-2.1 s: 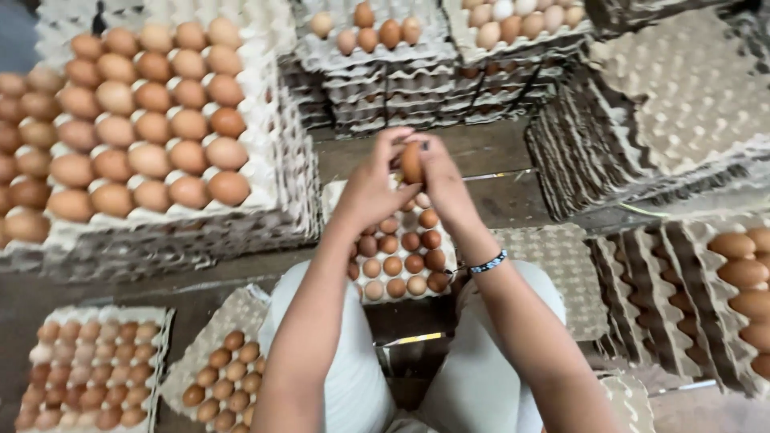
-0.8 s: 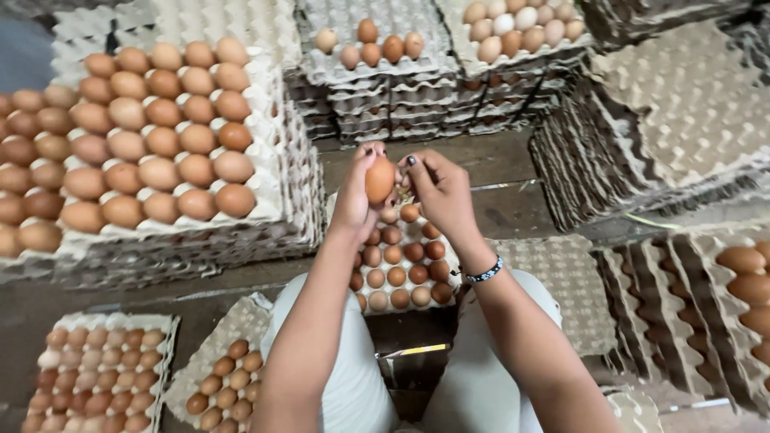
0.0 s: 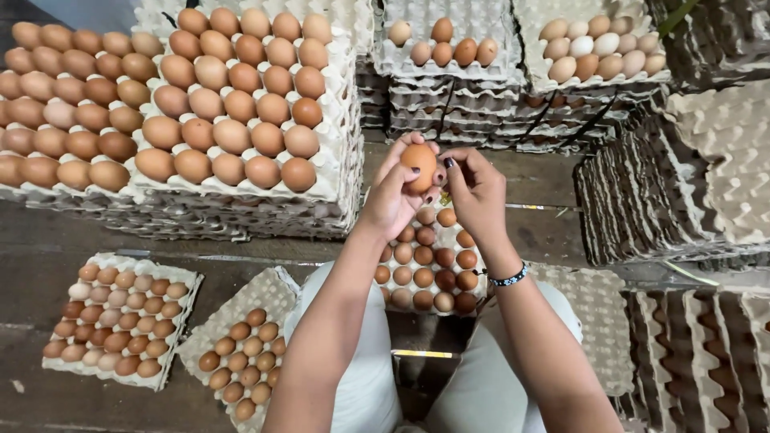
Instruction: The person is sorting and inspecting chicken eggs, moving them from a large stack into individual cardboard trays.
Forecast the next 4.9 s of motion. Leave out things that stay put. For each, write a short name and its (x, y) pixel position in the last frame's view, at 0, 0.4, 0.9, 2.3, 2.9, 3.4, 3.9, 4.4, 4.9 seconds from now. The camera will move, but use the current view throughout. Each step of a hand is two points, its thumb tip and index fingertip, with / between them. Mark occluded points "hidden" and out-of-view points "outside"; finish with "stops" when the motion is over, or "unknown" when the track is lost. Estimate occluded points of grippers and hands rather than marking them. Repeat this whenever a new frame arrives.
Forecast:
brown egg: (417, 167) (354, 201) hidden hidden hidden hidden hidden hidden hidden
brown egg: (446, 218) (446, 218) (446, 218) (446, 218) (446, 218) (446, 218) (446, 218) (446, 218) (439, 191)
left hand: (417, 166)/(421, 139) (303, 162)/(331, 196) (224, 390)/(228, 374) (270, 359)/(259, 350) (412, 200)/(417, 192) (421, 255)/(419, 244) (412, 252)/(410, 238) (404, 254)/(404, 239) (411, 239)/(406, 226)
right hand: (453, 162)/(443, 159) (443, 161)/(435, 160) (406, 202)/(399, 194) (425, 221)/(421, 203) (461, 241)/(451, 220) (452, 257)/(457, 252) (437, 260)/(442, 257) (459, 212)/(461, 206) (442, 206)/(444, 183)

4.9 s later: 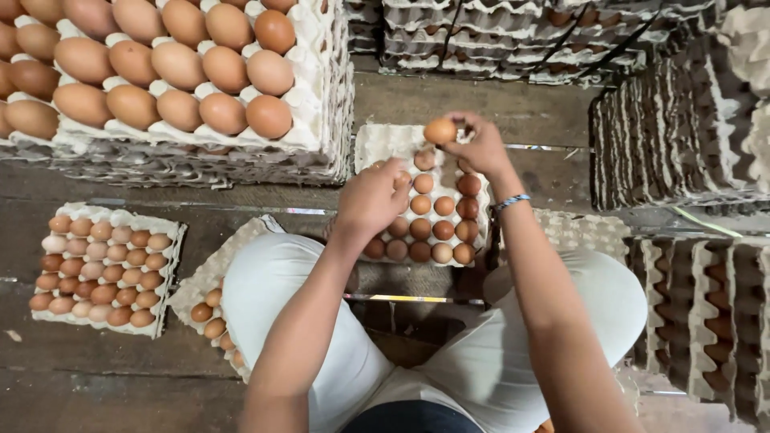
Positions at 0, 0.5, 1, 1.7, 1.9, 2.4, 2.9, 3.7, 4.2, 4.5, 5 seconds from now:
brown egg: (440, 131) (441, 167) (471, 170) (486, 181) (480, 175) (482, 170) (444, 171) (475, 165) (574, 158) (580, 158) (599, 165)
left hand: (409, 188)/(403, 173) (448, 197)/(427, 144) (475, 185)/(471, 166) (494, 192)/(481, 164) (489, 190)/(474, 158) (489, 188)/(482, 153) (473, 178)/(459, 151) (413, 139)/(441, 134) outside outside outside
right hand: (443, 149)/(446, 122) (441, 194)/(464, 138) (462, 183)/(465, 145) (529, 164)/(486, 148) (507, 171)/(484, 144) (489, 173)/(485, 145) (492, 153)/(484, 166) (511, 150)/(485, 135) (622, 139)/(610, 135) (622, 145)/(617, 130) (659, 150)/(641, 141)

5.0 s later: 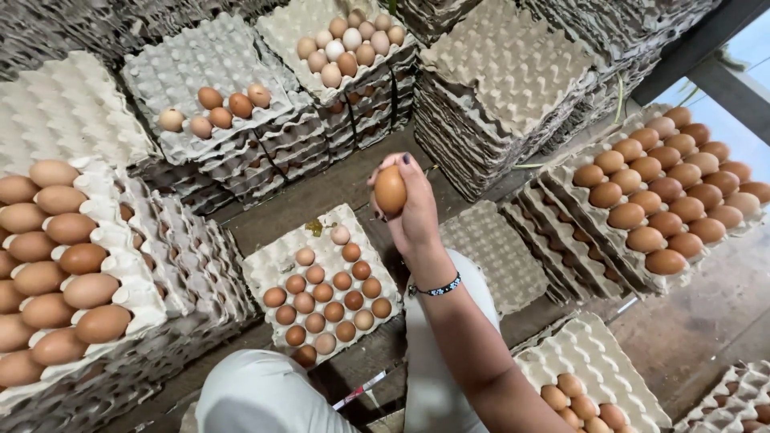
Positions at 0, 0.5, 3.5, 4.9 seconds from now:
brown egg: (390, 190) (394, 187) (372, 175) (315, 227)
right hand: (401, 165)/(387, 166) (417, 155)/(390, 168) (367, 182)/(373, 155) (346, 204)/(329, 198)

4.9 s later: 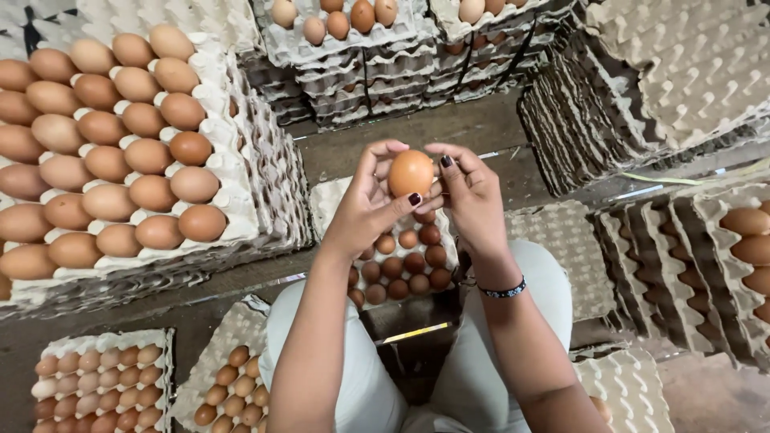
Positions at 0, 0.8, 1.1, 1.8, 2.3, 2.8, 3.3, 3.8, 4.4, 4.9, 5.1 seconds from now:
brown egg: (410, 174) (377, 186) (382, 188) (388, 196) (404, 206) (430, 197) (433, 201) (441, 202) (416, 191) (387, 187) (387, 186)
left hand: (418, 198)/(402, 147) (344, 146)/(360, 172) (328, 145)/(367, 176) (351, 166)/(325, 133) (346, 155)/(357, 167) (420, 179)/(421, 156) (417, 178)/(423, 162) (422, 195)/(425, 164) (412, 171)/(423, 166) (364, 157)/(377, 166) (370, 165)/(369, 157)
right hand: (449, 161)/(432, 148) (397, 195)/(400, 157) (376, 209)/(395, 158) (386, 204)/(381, 190) (407, 188)/(395, 186) (438, 168)/(435, 173) (437, 173)/(432, 172) (449, 168)/(431, 165) (441, 169)/(434, 143) (469, 159)/(453, 155) (419, 189)/(411, 163)

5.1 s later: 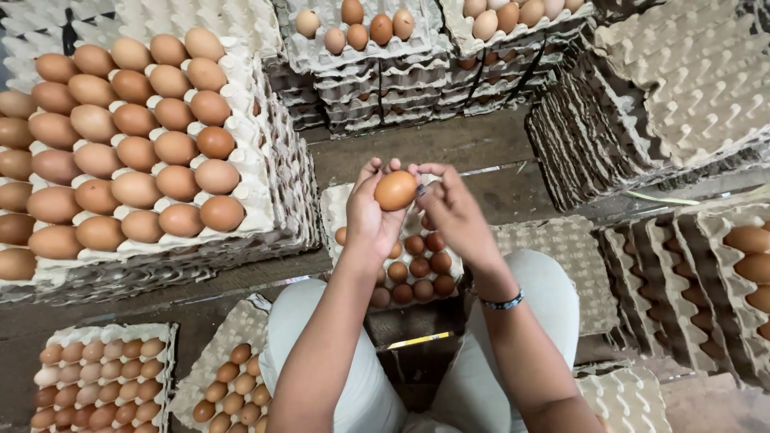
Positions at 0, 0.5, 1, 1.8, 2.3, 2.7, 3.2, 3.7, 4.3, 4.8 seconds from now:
brown egg: (395, 190) (416, 209) (430, 189) (442, 176) (411, 190) (429, 188) (442, 206) (423, 187) (438, 188) (423, 197)
left hand: (379, 169)/(378, 161) (408, 191)/(402, 173) (372, 173)/(392, 165) (443, 199)/(430, 158) (398, 178)/(397, 161) (407, 186)/(416, 166) (445, 233)/(442, 176) (433, 212)/(414, 167) (442, 208)/(435, 180) (447, 220)/(432, 166)
right hand: (426, 193)/(419, 168) (432, 186)/(407, 187) (409, 209)/(429, 166) (455, 179)/(438, 154) (403, 225)/(421, 153) (417, 209)/(430, 172) (464, 177)/(441, 197) (452, 187)/(426, 174) (445, 191)/(443, 169) (443, 194)/(442, 156)

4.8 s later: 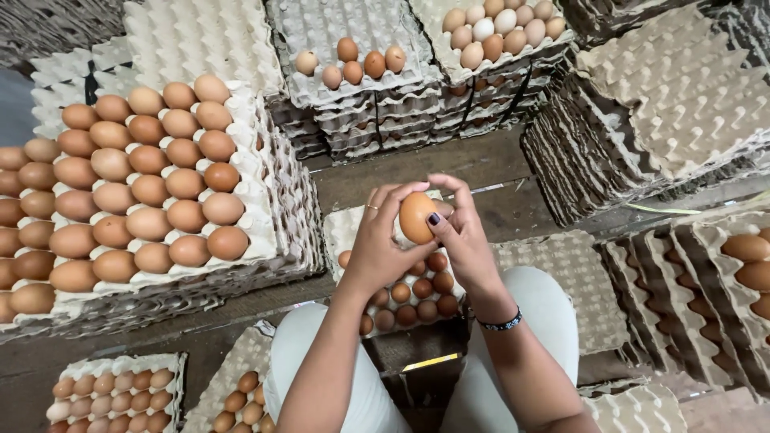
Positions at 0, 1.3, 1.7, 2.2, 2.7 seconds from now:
brown egg: (417, 216) (410, 201) (429, 207) (414, 208) (425, 203)
left hand: (441, 238)/(424, 187) (411, 213)/(402, 180) (431, 233)/(426, 190) (400, 203)/(406, 191) (428, 230)/(415, 183)
right hand: (436, 213)/(434, 178) (415, 225)/(424, 178) (438, 208)/(431, 182) (407, 231)/(424, 190) (431, 213)/(436, 180)

